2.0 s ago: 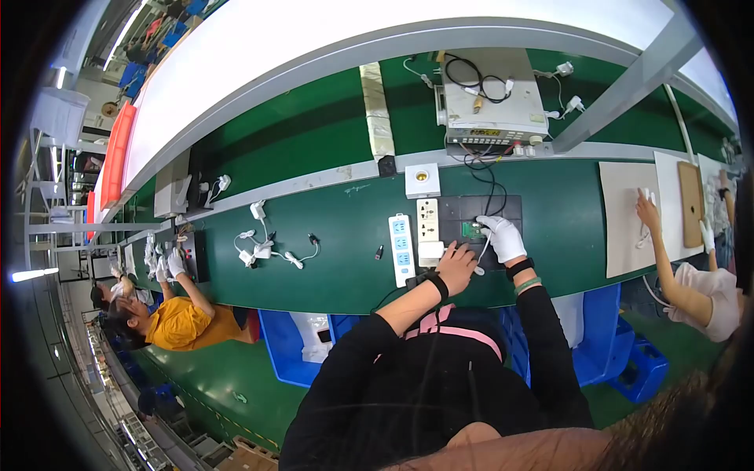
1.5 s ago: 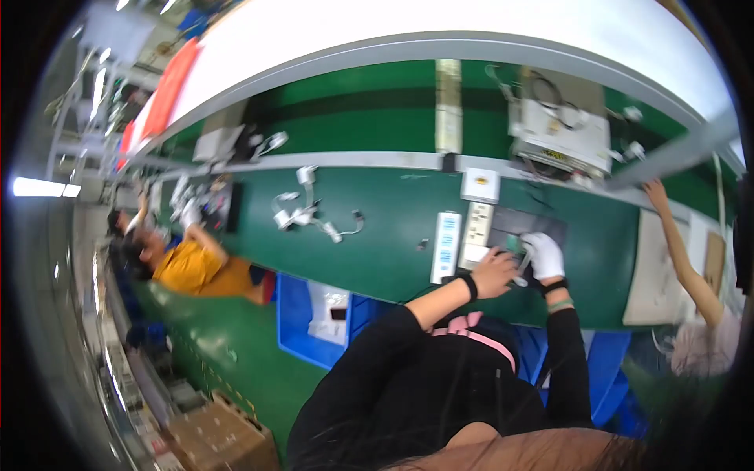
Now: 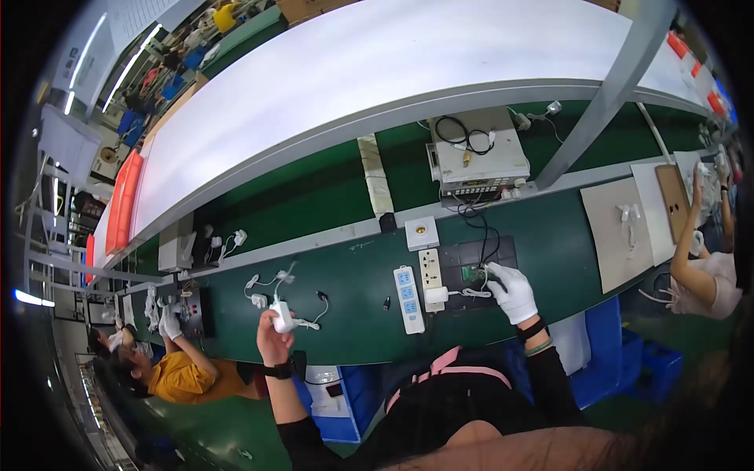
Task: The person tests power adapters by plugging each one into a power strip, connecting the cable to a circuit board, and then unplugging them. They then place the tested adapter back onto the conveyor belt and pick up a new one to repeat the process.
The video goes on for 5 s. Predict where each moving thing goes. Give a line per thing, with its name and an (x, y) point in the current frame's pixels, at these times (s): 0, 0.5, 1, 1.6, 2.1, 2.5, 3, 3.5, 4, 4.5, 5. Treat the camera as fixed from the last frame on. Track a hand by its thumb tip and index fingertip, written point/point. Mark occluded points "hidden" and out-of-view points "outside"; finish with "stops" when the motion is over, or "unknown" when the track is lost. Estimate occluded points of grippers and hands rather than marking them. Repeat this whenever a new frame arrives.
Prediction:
white power adapter with cable: (437, 294) (437, 294) (437, 294) (430, 300) (385, 180) (419, 166) (419, 166) (419, 166) (419, 166) hidden hidden
white power adapter with cable: (282, 317) (385, 275) (433, 258) stops
white power adapter with cable: (276, 310) (276, 310) (276, 310) (276, 310) (276, 310) (276, 310) (281, 310) (362, 328) (417, 288) (437, 294) (438, 294)
left hand: (269, 322)/(274, 306) (379, 270)/(391, 258) (431, 253)/(435, 251) (436, 301)/(441, 287) (386, 185)/(382, 167) (332, 263)/(334, 263) (285, 311)/(282, 311) (349, 330)/(353, 335) (406, 275)/(416, 267) (434, 295)/(440, 286) (433, 297)/(437, 284)
right hand: (493, 283)/(495, 265) (466, 321)/(463, 311) (503, 279)/(496, 274) (477, 266)/(474, 253) (478, 271)/(473, 259) (486, 268)/(478, 257) (500, 284)/(504, 264) (453, 298)/(458, 266) (498, 334)/(503, 333) (503, 287)/(502, 281) (482, 274)/(480, 266)

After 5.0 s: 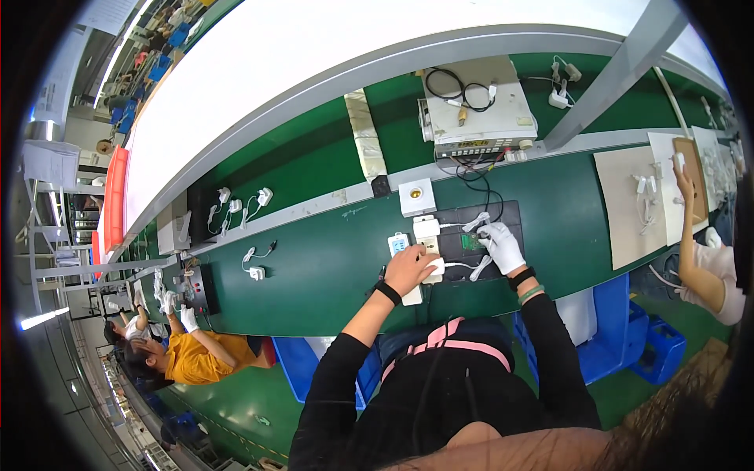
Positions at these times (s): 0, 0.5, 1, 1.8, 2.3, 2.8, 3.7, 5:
white power adapter with cable: (426, 227) (399, 185) (385, 139) (385, 139) hidden hidden hidden hidden
white power adapter with cable: (434, 266) (430, 268) (430, 268) (430, 268) (430, 268) (430, 268) (430, 268) (383, 130)
white power adapter with cable: (257, 273) (257, 273) (257, 273) (269, 271) (300, 295) (389, 239) (427, 228) (423, 231)
left hand: (430, 267)/(434, 252) (401, 199)/(395, 179) (364, 219)/(364, 208) (282, 269)/(274, 270) (302, 283)/(300, 265) (387, 211)/(401, 224) (436, 214)/(432, 213) (381, 170)/(369, 152)
right hand: (483, 242)/(481, 233) (486, 240)/(485, 225) (479, 241)/(474, 232) (501, 244)/(496, 229) (435, 262)/(443, 223) (512, 282)/(495, 289) (495, 239)/(492, 222) (473, 237)/(471, 229)

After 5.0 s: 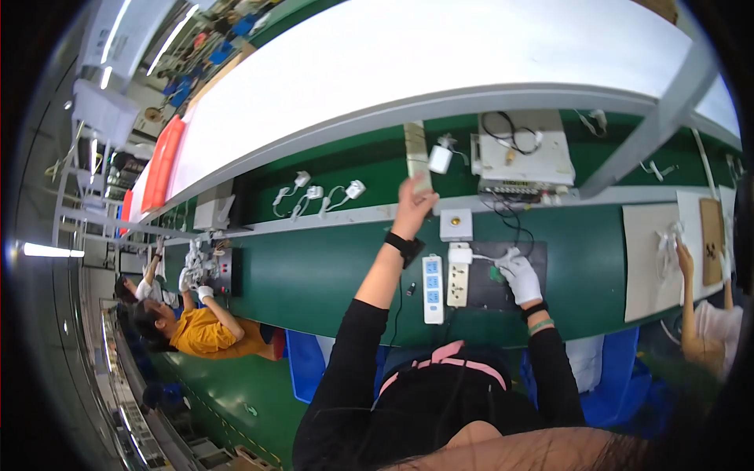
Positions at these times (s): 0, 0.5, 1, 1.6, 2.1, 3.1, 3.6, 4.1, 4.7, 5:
white power adapter with cable: (459, 253) (459, 253) (459, 253) (459, 253) (459, 253) (461, 257) (461, 256) (462, 256) (377, 245) (353, 280)
white power adapter with cable: (355, 188) (359, 188) (367, 210) (409, 288) (459, 282) (456, 292) stops
left hand: (431, 194)/(422, 176) (373, 185)/(368, 178) (370, 220)/(363, 205) (405, 285)/(404, 277) (459, 278)/(462, 272) (458, 263)/(460, 245) (461, 264)/(463, 247) (461, 264)/(463, 246) (385, 254)/(370, 235) (361, 286)/(347, 273)
right hand: (501, 271)/(500, 263) (514, 296)/(522, 279) (529, 269)/(531, 262) (457, 358)/(445, 336) (525, 356)/(527, 352) (507, 275)/(506, 266) (509, 276)/(509, 264) (507, 273)/(509, 263) (510, 268)/(509, 256) (509, 270)/(507, 262)

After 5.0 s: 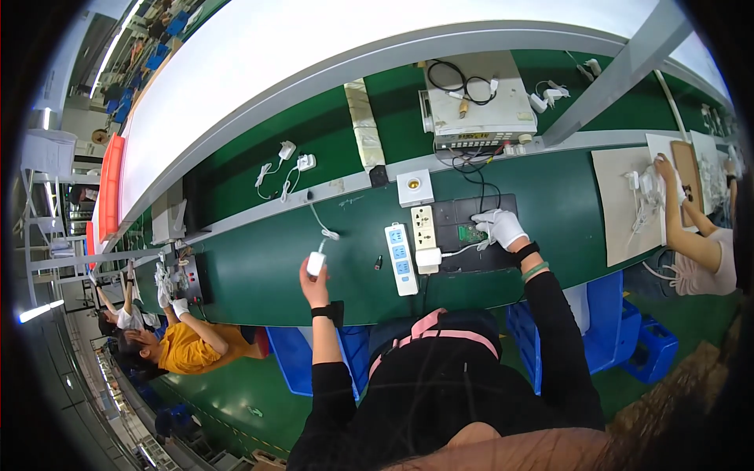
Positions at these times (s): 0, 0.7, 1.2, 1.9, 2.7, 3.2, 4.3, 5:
white power adapter with cable: (316, 263) (345, 278) stops
white power adapter with cable: (429, 257) (429, 257) (429, 257) (429, 257) (429, 257) (425, 251) hidden (405, 88)
white power adapter with cable: (306, 162) (306, 162) (310, 155) (332, 276) (424, 219) stops
white power adapter with cable: (286, 150) (286, 150) (286, 150) (286, 150) (286, 150) (286, 150) hidden (305, 199)
left hand: (326, 267)/(310, 256) (335, 238)/(326, 226) (321, 164)/(322, 157) (338, 275)/(327, 241) (419, 230)/(418, 210) (424, 261)/(427, 237) (332, 133)/(327, 122) (312, 210)/(300, 197)
right hand: (478, 227)/(475, 218) (474, 232)/(473, 226) (474, 234)/(476, 228) (420, 311)/(414, 266) (500, 234)/(498, 224) (481, 224)/(479, 213) (476, 237)/(474, 225) (474, 244)/(490, 217)

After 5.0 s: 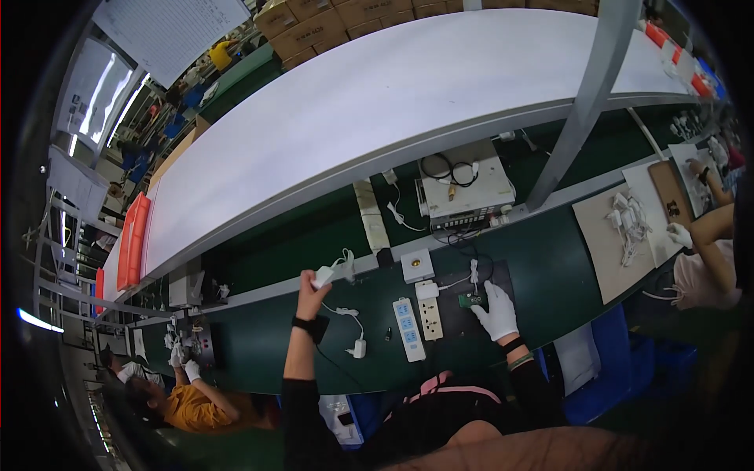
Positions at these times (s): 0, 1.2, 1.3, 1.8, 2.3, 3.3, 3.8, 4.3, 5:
white power adapter with cable: (359, 349) (359, 349) (359, 349) (359, 349) (359, 349) (359, 349) (359, 349) (359, 344) (383, 349)
white power adapter with cable: (426, 290) (426, 290) (426, 290) (427, 290) (396, 263) (403, 200) stops
white power adapter with cable: (322, 277) (432, 322) stops
left hand: (328, 286)/(318, 275) (432, 330)/(432, 312) (429, 330)/(428, 312) (423, 302)/(421, 280) (402, 273)/(395, 254) (306, 312)/(294, 304) (314, 285)/(306, 292) (362, 346)/(351, 339) (379, 335)/(390, 331)
right hand: (474, 308)/(485, 282) (527, 334)/(526, 333) (521, 315)/(517, 314) (480, 300)/(477, 290) (477, 296)/(476, 286) (481, 305)/(479, 292) (506, 322)/(507, 309) (494, 329)/(494, 315) (436, 367)/(423, 346)

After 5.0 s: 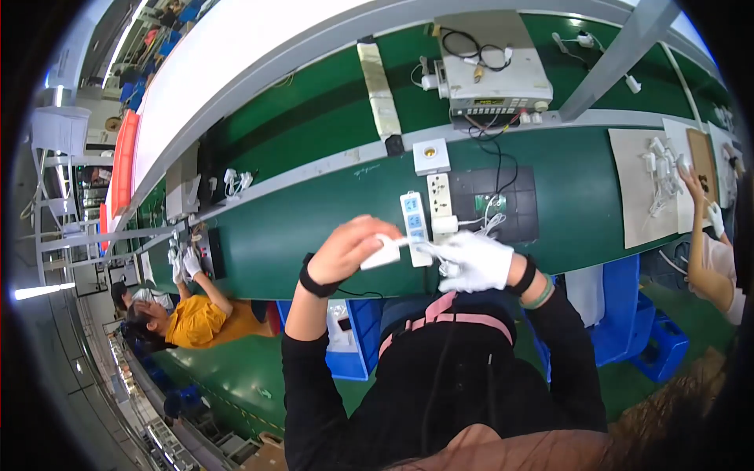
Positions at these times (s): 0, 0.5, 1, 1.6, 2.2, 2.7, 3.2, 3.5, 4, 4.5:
white power adapter with cable: (381, 251) (436, 175) (442, 186) (438, 184) (439, 186) (440, 188) (440, 184) (437, 181) (404, 120) (436, 86)
white power adapter with cable: (444, 225) (444, 225) (444, 225) (444, 224) (405, 82) (403, 46) (403, 46) (403, 46) (403, 46) hidden
left hand: (378, 233)/(392, 229) (433, 164)/(440, 172) (440, 175)/(439, 173) (444, 224)/(446, 211) (395, 102)/(394, 93) (447, 194)/(443, 177) (447, 191)/(445, 172) (446, 190)/(443, 172) (411, 122)/(405, 112) (394, 138)/(397, 137)
right hand: (444, 279)/(431, 251) (553, 200)/(539, 205) (510, 203)/(508, 194) (495, 199)/(494, 187) (488, 203)/(484, 191) (489, 202)/(487, 191) (490, 200)/(487, 189) (487, 198)/(486, 188) (489, 195)/(492, 181) (498, 212)/(498, 201)

